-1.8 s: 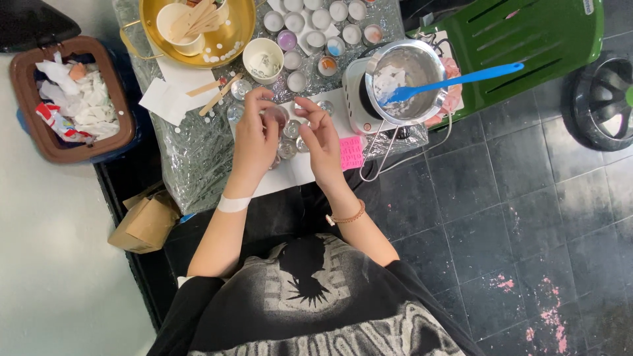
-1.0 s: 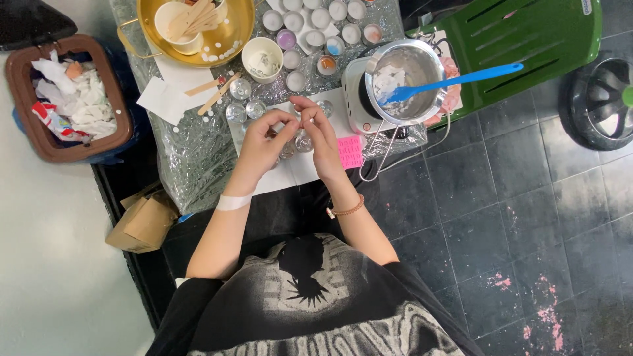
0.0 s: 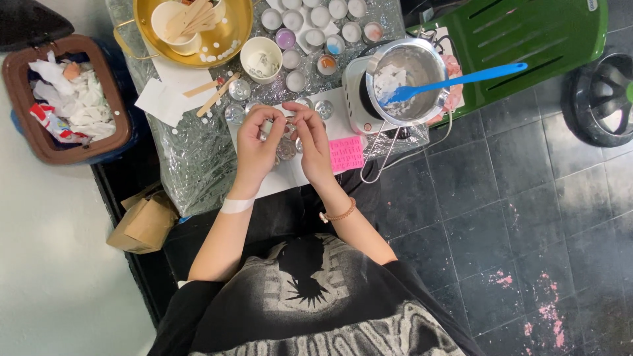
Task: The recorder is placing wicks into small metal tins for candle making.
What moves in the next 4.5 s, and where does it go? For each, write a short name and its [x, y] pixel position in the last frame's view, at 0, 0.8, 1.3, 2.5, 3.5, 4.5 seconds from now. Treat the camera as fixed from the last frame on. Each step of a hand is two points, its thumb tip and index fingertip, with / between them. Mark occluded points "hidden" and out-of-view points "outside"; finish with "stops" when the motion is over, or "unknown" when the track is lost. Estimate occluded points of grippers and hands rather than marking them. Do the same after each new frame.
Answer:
short white wick with metal base: hidden hidden hidden [295, 128] [293, 137] [296, 141]
left hand: [282, 120]/[280, 121] [284, 109]/[280, 77] [254, 48]/[253, 52] [296, 135]/[304, 134] [295, 145]/[296, 145] [301, 152]/[301, 144]
right hand: [300, 120]/[294, 123] [323, 118]/[312, 124] [321, 119]/[312, 125] [314, 140]/[309, 140] [305, 148]/[303, 146] [313, 148]/[310, 149]

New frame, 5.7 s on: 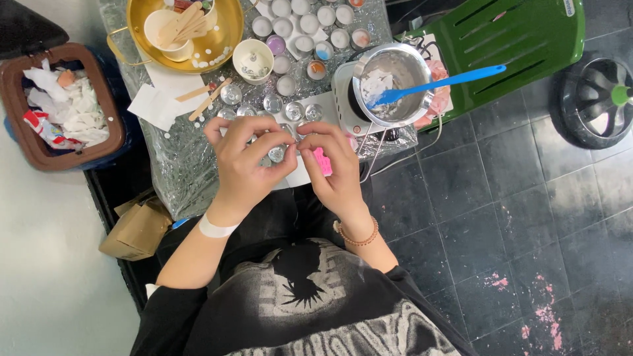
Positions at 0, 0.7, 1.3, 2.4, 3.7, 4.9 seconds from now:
short white wick with metal base: [297, 144] [298, 148] [299, 151] [241, 141] [256, 122] hidden
left hand: [294, 145]/[287, 142] [272, 134]/[265, 131] [295, 156]/[294, 149] [248, 144]/[251, 141] [263, 127]/[260, 120] [271, 125]/[266, 120]
right hand: [303, 151]/[303, 147] [356, 153]/[353, 153] [309, 148]/[308, 145] [287, 134]/[283, 125] [281, 132]/[290, 129] [285, 133]/[288, 127]

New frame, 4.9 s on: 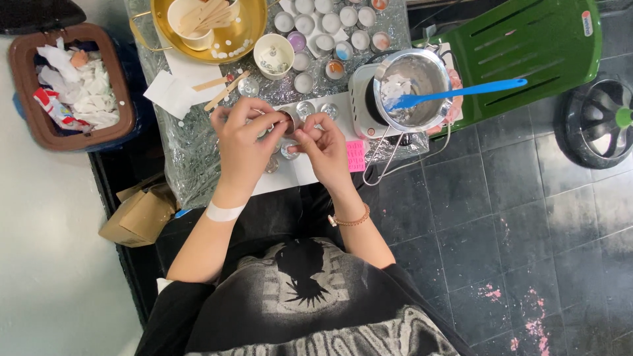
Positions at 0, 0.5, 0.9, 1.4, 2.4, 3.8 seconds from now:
small silver metal tin: [286, 121] [291, 98] [289, 103] [291, 103] [298, 108] [298, 108]
left hand: [286, 126]/[282, 122] [224, 118]/[222, 108] [240, 128]/[237, 123] [245, 122]/[235, 111] [253, 93]/[255, 95] [248, 83]/[246, 83]
right hand: [297, 135]/[301, 130] [294, 99]/[301, 89] [289, 101]/[292, 89] [285, 111]/[286, 98] [276, 129]/[275, 119] [278, 152]/[277, 142]

